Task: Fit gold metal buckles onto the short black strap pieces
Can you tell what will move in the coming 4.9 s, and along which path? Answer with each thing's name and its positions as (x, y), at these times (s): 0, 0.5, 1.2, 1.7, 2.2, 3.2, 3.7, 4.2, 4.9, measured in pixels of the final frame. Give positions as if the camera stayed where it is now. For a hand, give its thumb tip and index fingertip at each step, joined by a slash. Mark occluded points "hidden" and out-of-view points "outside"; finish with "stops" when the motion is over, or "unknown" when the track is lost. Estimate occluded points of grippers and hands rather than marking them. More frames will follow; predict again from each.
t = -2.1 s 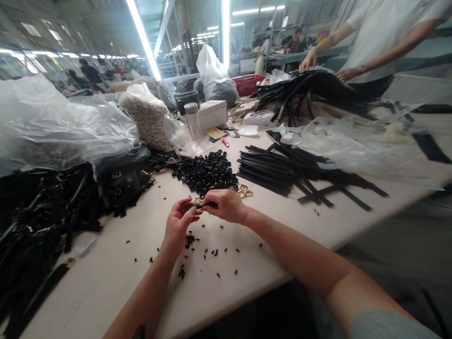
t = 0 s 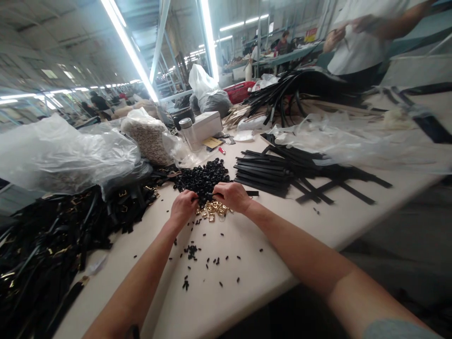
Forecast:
short black strap: (232, 194) (220, 206) (220, 208) (222, 209) (233, 195) (233, 197) (230, 200) (223, 201) (212, 202)
small black keeper loop: (197, 199) (195, 211) (200, 212) hidden hidden hidden hidden hidden hidden
left hand: (198, 200)/(199, 199) (193, 212)/(192, 213) (201, 216)/(198, 213) (203, 214)/(201, 214) (191, 211)/(189, 210) (201, 214)/(198, 214) (199, 213)/(194, 209) (197, 211)/(194, 210) (202, 213)/(197, 208)
right hand: (214, 196)/(216, 197) (203, 209)/(204, 210) (202, 213)/(201, 209) (202, 214)/(204, 212) (212, 194)/(217, 195) (212, 197)/(217, 199) (209, 199)/(215, 203) (208, 200)/(213, 205) (203, 211)/(203, 209)

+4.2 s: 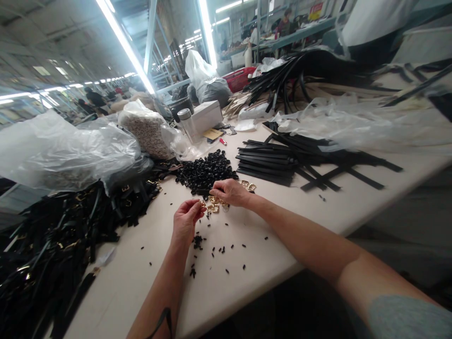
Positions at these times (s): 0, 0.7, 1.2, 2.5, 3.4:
short black strap: (226, 192) (216, 193) (228, 210) (208, 204) (202, 204)
right hand: (212, 192)/(217, 196) (206, 202)/(207, 201) (202, 201)/(206, 204) (205, 205)/(209, 212) (208, 209)/(209, 213)

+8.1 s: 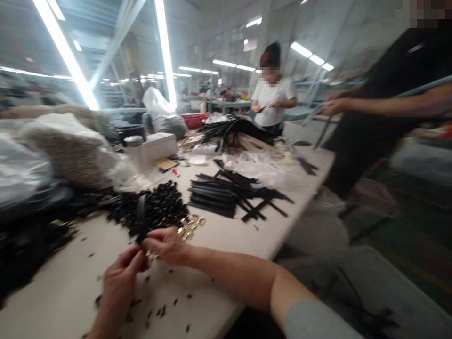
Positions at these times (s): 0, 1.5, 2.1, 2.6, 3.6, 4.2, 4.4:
short black strap: (142, 221) (139, 217) (126, 232) (147, 211) (137, 216) (124, 233) (120, 237)
small black keeper loop: hidden hidden hidden hidden (134, 237) (127, 251) (130, 250)
left hand: (149, 247)/(148, 246) (118, 241)/(115, 243) (126, 249)/(124, 250) (136, 245)/(137, 242) (136, 235)/(132, 239) (121, 252)/(120, 255) (125, 251)/(121, 255)
right hand: (136, 248)/(138, 258) (151, 226)/(154, 230) (140, 242)/(143, 250) (156, 223)/(157, 230) (151, 229)/(153, 238) (138, 248)/(137, 255) (137, 252)/(136, 259)

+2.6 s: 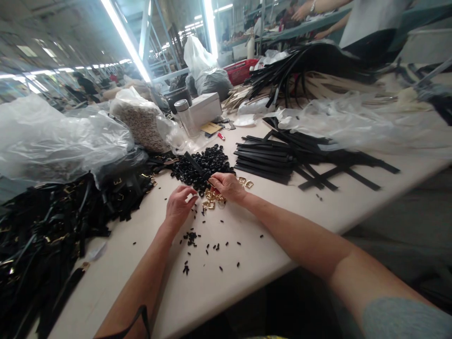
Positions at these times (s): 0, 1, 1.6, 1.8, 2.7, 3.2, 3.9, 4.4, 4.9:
short black strap: (201, 169) (194, 173) (186, 185) (184, 188) (185, 185) (178, 194) (177, 205) (175, 201) (142, 204)
small black keeper loop: hidden (193, 190) (190, 198) (192, 199) (195, 200) (193, 198) (194, 202) hidden hidden
left hand: (196, 196)/(196, 194) (194, 188)/(192, 191) (186, 198)/(185, 200) (188, 198)/(186, 201) (201, 205)/(198, 200) (183, 195)/(185, 199) (191, 202)/(192, 199) (195, 202)/(198, 199) (151, 199)/(153, 196)
right hand: (209, 180)/(210, 187) (205, 185)/(208, 192) (197, 198)/(197, 203) (197, 201)/(197, 206) (199, 208)/(197, 209) (200, 203)/(200, 207) (201, 203)/(200, 208) (199, 204)/(199, 210) (212, 177)/(213, 174)

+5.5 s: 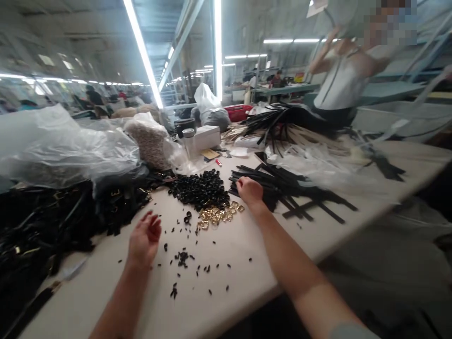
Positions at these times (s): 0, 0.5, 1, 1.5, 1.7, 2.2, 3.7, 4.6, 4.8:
short black strap: hidden (239, 192) (208, 211) (201, 219) (200, 219) (203, 221) (221, 212) (219, 214) (218, 215)
left hand: (152, 218)/(150, 214) (193, 224)/(193, 220) (192, 221)/(186, 211) (189, 220)/(181, 210) (189, 221)/(181, 210) (195, 227)/(197, 224) (183, 221)/(181, 216) (193, 218)/(188, 220) (193, 217)/(188, 219)
right hand: (238, 182)/(240, 185) (238, 196)/(241, 193) (208, 210)/(206, 212) (200, 224)/(199, 220) (200, 224)/(199, 222) (200, 225)/(201, 225) (204, 213)/(206, 216) (201, 215)/(203, 216) (200, 216)/(201, 217)

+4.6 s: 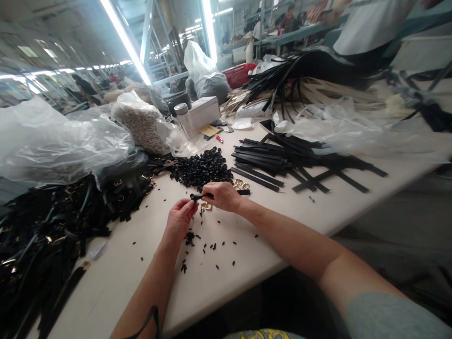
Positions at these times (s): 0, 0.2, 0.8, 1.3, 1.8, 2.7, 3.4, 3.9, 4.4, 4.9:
short black strap: (222, 194) (221, 195) (219, 197) (207, 193) (230, 181) (232, 181) (230, 183) (227, 184) (217, 185) (219, 188)
left hand: (194, 201)/(190, 202) (195, 200)/(191, 202) (203, 204)/(200, 201) (192, 199)/(188, 194) (188, 197)/(187, 194) (224, 199)/(224, 188) (192, 223)/(196, 214) (182, 210)/(181, 210) (194, 217)/(192, 216) (207, 226)/(207, 225)
right hand: (203, 197)/(205, 197) (203, 198)/(204, 199) (198, 197)/(194, 192) (205, 193)/(209, 194) (215, 175)/(217, 177) (215, 176)/(217, 177) (213, 178)/(215, 180) (211, 181)/(213, 182) (207, 186)/(210, 187) (207, 187)/(210, 188)

